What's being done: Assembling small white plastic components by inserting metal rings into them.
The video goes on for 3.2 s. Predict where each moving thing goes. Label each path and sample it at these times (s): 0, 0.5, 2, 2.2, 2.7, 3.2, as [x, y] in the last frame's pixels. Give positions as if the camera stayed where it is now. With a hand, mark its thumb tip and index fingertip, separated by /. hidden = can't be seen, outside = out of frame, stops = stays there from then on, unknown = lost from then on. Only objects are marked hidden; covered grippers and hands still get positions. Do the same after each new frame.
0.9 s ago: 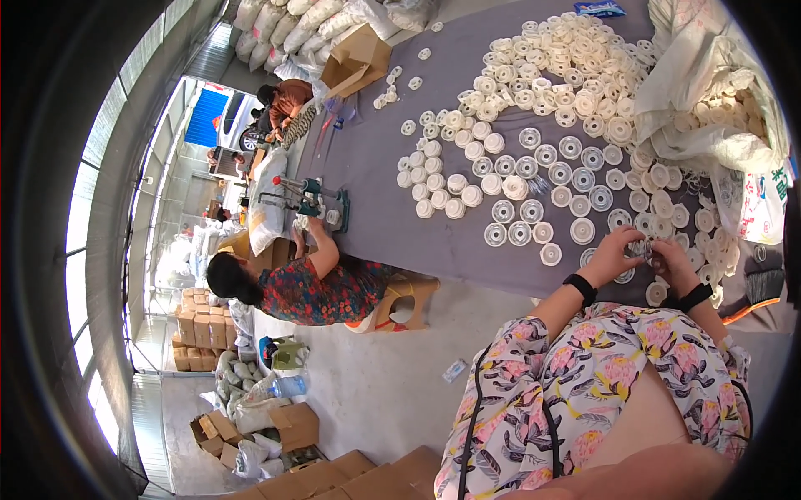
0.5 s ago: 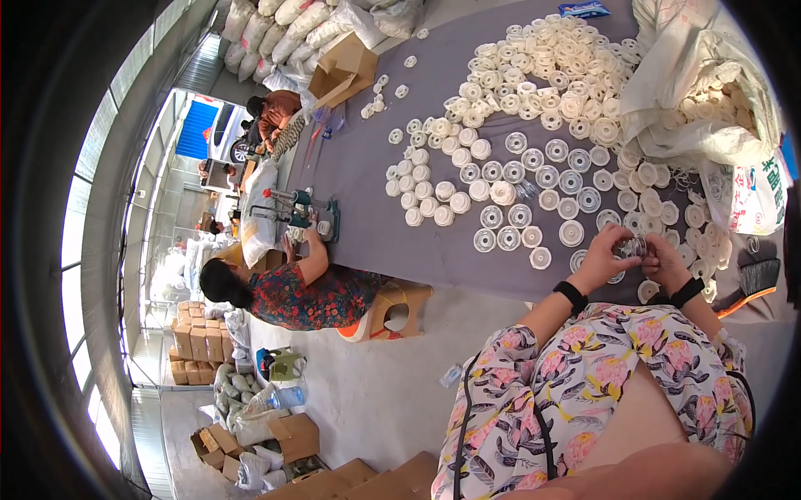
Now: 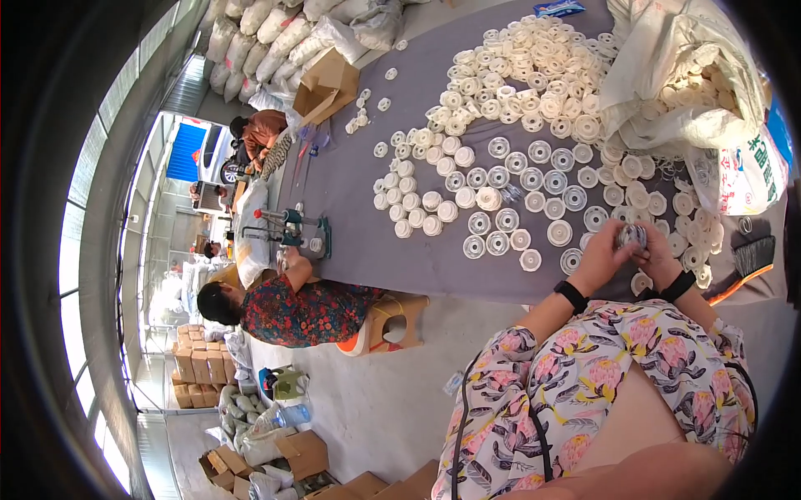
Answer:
stack of shiny metal rings: [632, 236] [616, 228] [629, 216] [632, 218] [632, 218] hidden
white plastic disc with metal insert: [572, 261] [572, 261] [572, 261] [593, 244] [572, 271] [597, 249]
left hand: [630, 245]/[622, 224] [614, 231]/[607, 223] [609, 234]/[600, 219] [600, 241]/[595, 228] [573, 259]/[570, 254] [608, 249]/[605, 235]
right hand: [638, 221]/[637, 232] [629, 233]/[622, 215] [636, 204]/[633, 214] [679, 168]/[678, 180] [668, 185]/[671, 186] [626, 253]/[623, 247]

